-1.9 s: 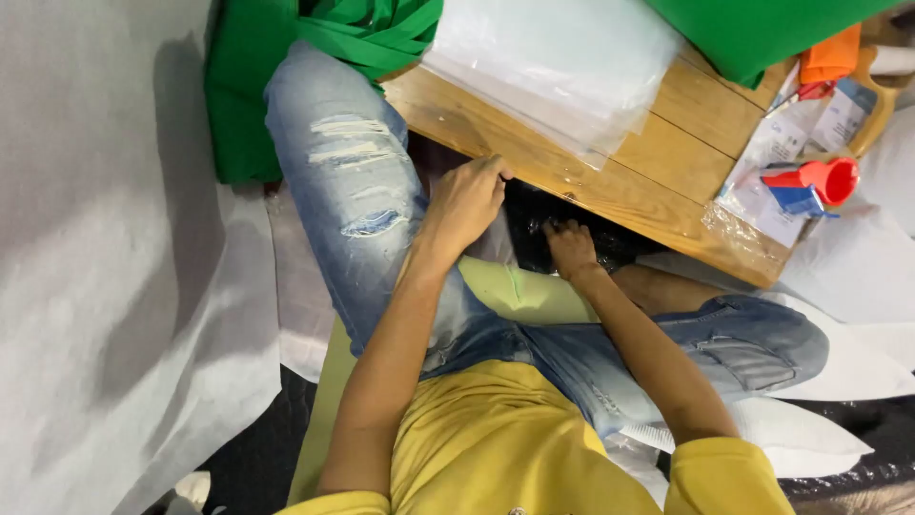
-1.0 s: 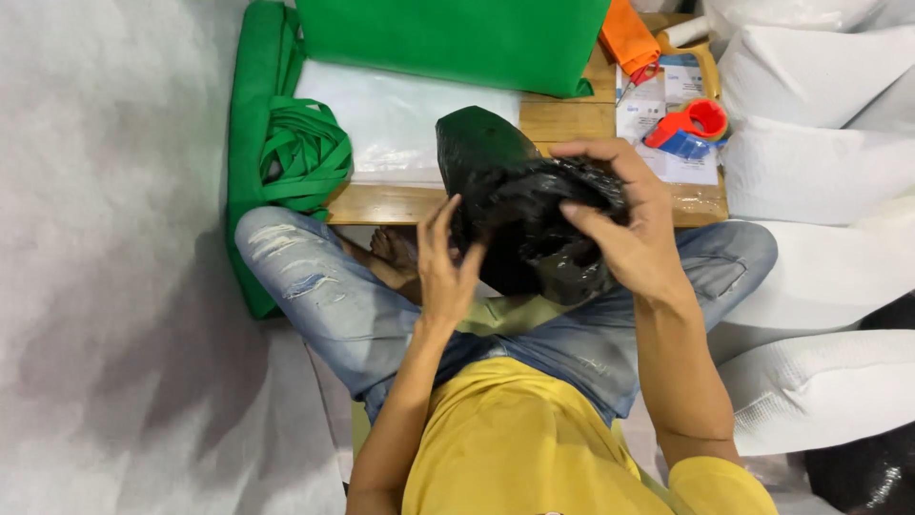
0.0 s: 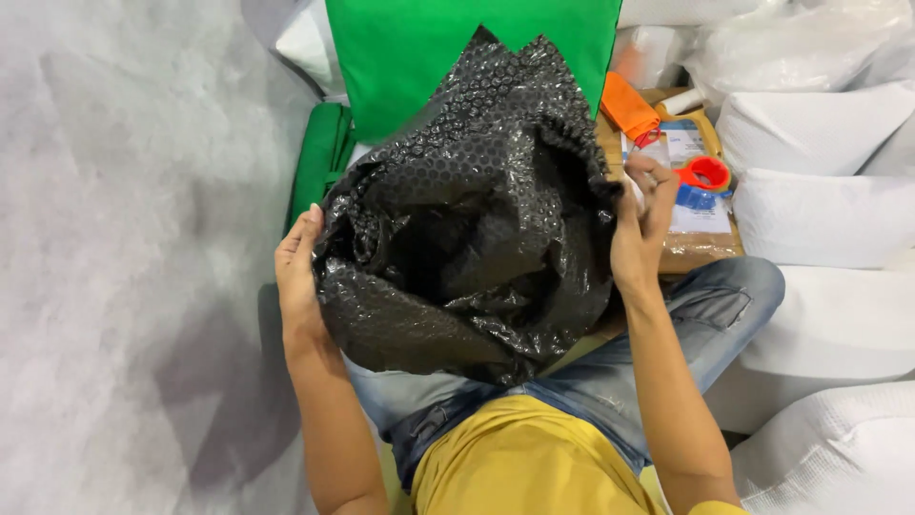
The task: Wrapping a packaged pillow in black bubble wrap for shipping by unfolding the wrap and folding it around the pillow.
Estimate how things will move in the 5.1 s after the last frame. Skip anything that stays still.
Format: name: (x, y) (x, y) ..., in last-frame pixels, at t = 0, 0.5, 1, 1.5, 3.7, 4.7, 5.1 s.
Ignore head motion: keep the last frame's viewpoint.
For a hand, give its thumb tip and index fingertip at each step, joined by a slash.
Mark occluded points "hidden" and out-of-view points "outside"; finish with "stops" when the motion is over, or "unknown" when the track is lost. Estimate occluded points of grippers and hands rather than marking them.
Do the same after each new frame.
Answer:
black bubble wrap sheet: (469, 222) (476, 206) (454, 251) (405, 235) (543, 321) (550, 246) (537, 205)
left hand: (314, 209)/(328, 226) (262, 228)/(275, 231) (293, 228)/(288, 218) (485, 263)/(470, 245) (371, 276)/(342, 258) (305, 140)/(300, 146) (308, 126)/(298, 134)
right hand: (628, 178)/(641, 157) (656, 225)/(670, 225) (591, 257)/(607, 221) (513, 317)/(521, 242) (838, 361)/(889, 331) (831, 168)/(852, 168) (764, 95)/(778, 88)

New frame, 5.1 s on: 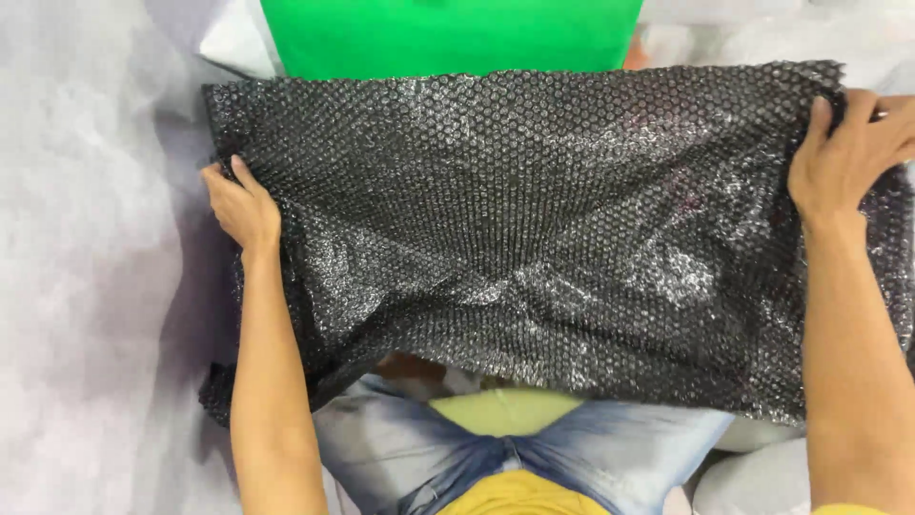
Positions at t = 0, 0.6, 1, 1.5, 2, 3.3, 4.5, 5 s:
black bubble wrap sheet: (529, 229) (544, 239) (552, 247) (533, 248) (533, 248) (291, 265) (272, 191) (230, 180)
pillow in green and white bag: (450, 34) (450, 34) (450, 34) (450, 34) (457, 26) (556, 206) (541, 218) (519, 210)
left hand: (235, 163)/(225, 170) (425, 229)/(409, 212) (454, 246)/(425, 203) (447, 246)/(420, 213) (448, 249)/(422, 212) (401, 207)/(390, 184) (388, 117)/(381, 108) (339, 91)/(323, 69)
right hand: (821, 104)/(841, 99) (774, 78)/(788, 87) (767, 70)/(790, 67) (500, 32)/outside (486, 38)/outside (663, 218)/(675, 238) (597, 260)/(601, 277) (579, 239)/(575, 257)

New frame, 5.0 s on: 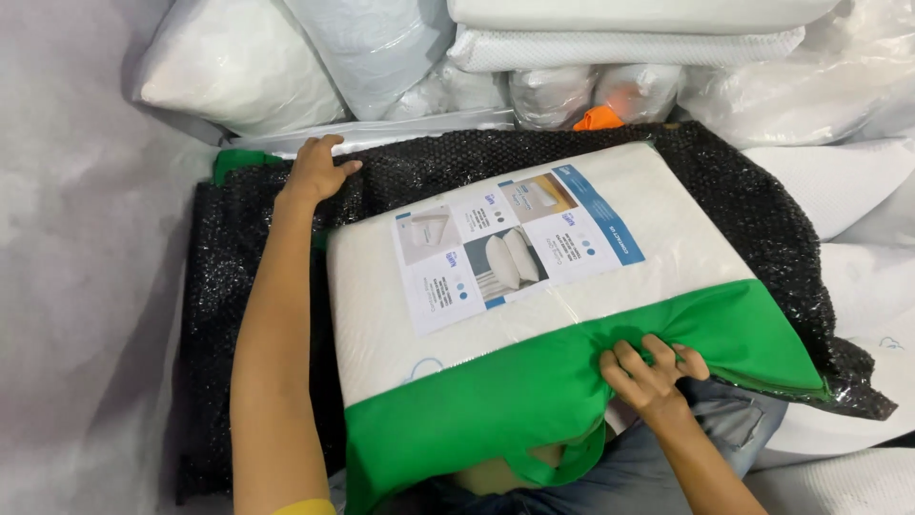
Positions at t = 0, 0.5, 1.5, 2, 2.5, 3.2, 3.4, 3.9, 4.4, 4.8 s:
black bubble wrap sheet: (243, 272) (240, 385) (240, 385) (240, 385) (240, 385) (240, 385) (240, 385) (240, 385) (240, 385) (257, 370)
pillow in green and white bag: (550, 308) (546, 312) (510, 313) (499, 327) (510, 309) (489, 294) (484, 296) (477, 303) stops
left hand: (355, 166)/(338, 142) (339, 251)/(334, 277) (358, 306)/(348, 297) (351, 303)/(336, 303) (365, 319)/(348, 315) (329, 312)/(314, 304) (319, 313)/(304, 307) (330, 367)/(302, 362) (402, 455)/(405, 472) (398, 461)/(389, 480)
right hand: (615, 344)/(611, 361) (601, 356)/(603, 371) (577, 403)/(565, 390) (679, 368)/(703, 346) (633, 285)/(650, 281) (623, 280)/(643, 254) (621, 278)/(640, 253) (615, 294)/(654, 268) (634, 399)/(670, 395) (652, 396)/(658, 396)

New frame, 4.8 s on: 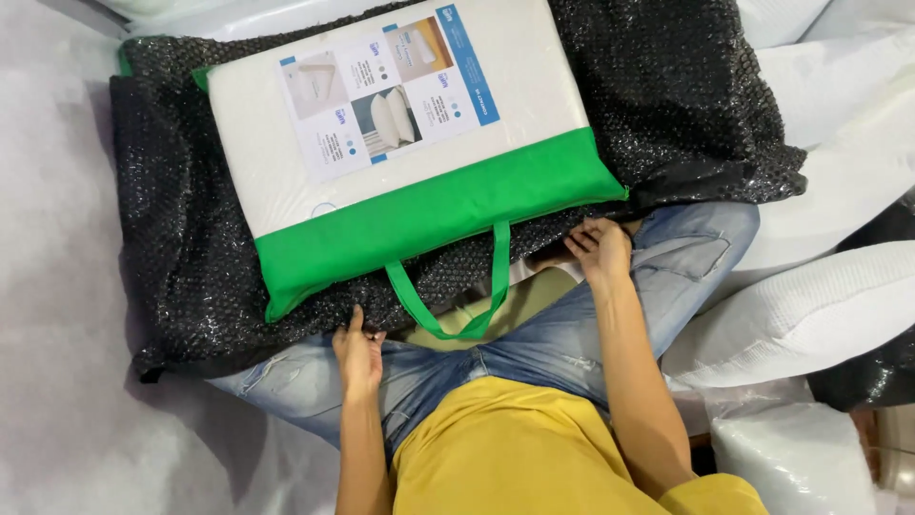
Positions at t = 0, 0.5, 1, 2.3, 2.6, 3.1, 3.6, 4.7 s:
black bubble wrap sheet: (186, 215) (176, 218) (175, 213) (154, 214) stops
pillow in green and white bag: (407, 150) (407, 150) (407, 150) (407, 150) (393, 112) (403, 118) (415, 121) (394, 132)
left hand: (357, 305)/(353, 323) (337, 320)/(322, 338) (326, 325)/(326, 336) (268, 311)/(261, 313) (244, 176)/(218, 192) (257, 151)/(244, 176) (274, 161)/(254, 186) (411, 278)/(412, 297)
right hand: (587, 218)/(593, 219) (622, 168)/(629, 204) (655, 193)/(670, 188) (575, 182)/(586, 153) (538, 74)/(568, 75) (535, 84)/(557, 65) (541, 92)/(562, 83) (441, 332)/(430, 284)

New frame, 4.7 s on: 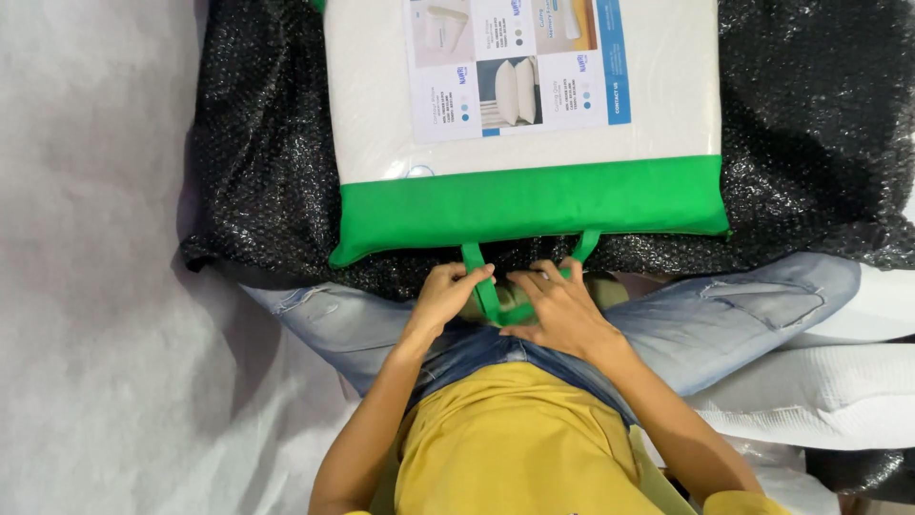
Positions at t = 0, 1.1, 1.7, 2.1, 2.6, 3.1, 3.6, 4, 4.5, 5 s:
black bubble wrap sheet: (269, 122) (317, 127) (310, 145) (380, 111) (470, 162) (487, 166) (500, 157) (503, 152) (533, 118) (536, 89)
pillow in green and white bag: (526, 107) (567, 101) (581, 113) (622, 106) stops
left hand: (493, 265)/(483, 282) (268, 196)/(250, 229) (225, 230)/(204, 244) (452, 256)/(395, 258) (586, 256)/(599, 257) (549, 246)/(545, 250) (362, 85)/(351, 130) outside outside outside
right hand: (505, 329)/(510, 277) (574, 130)/(568, 125) (579, 144)/(578, 141) (581, 148)/(581, 144) (585, 164)/(602, 137) (564, 165)/(567, 160) (579, 148)/(581, 160) (580, 141)/(581, 156) (583, 136)/(584, 176) (586, 130)/(588, 171)

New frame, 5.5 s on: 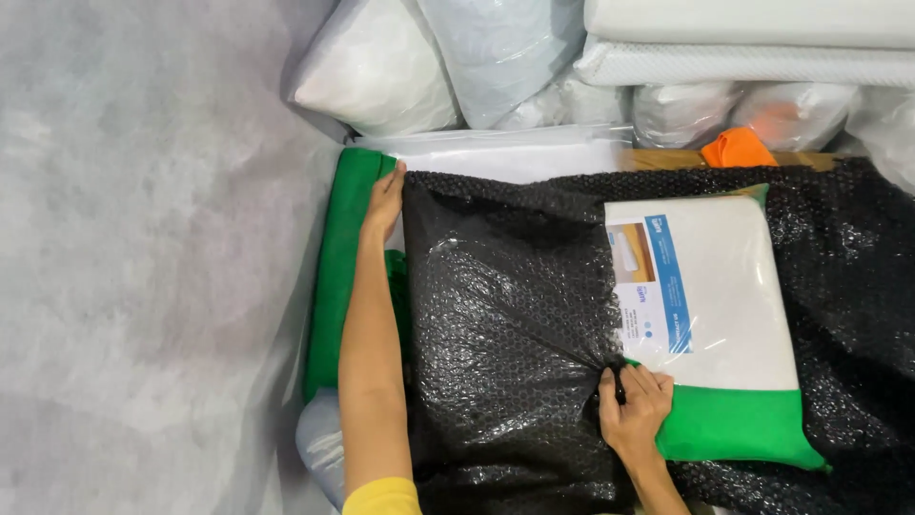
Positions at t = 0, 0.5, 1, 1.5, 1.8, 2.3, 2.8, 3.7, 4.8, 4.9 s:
black bubble wrap sheet: (543, 329) (542, 328) (541, 320) (544, 335) (550, 341) (553, 371) (524, 382) (549, 369) (536, 378) (533, 371)
left hand: (402, 165)/(405, 173) (354, 119)/(382, 167) (438, 205)/(431, 219) (445, 280)/(436, 257) (447, 281)/(431, 253) (506, 444)/(467, 395) outside/(398, 510) (542, 437)/(536, 407) (619, 416)/(595, 310) (620, 414)/(595, 309)
right hand: (610, 373)/(611, 386) (611, 376)/(611, 390) (610, 372)/(611, 390) (609, 360)/(611, 390) (614, 361)/(615, 388) (610, 383)/(631, 409) (592, 370)/(611, 380) (601, 369)/(623, 379) outside outside

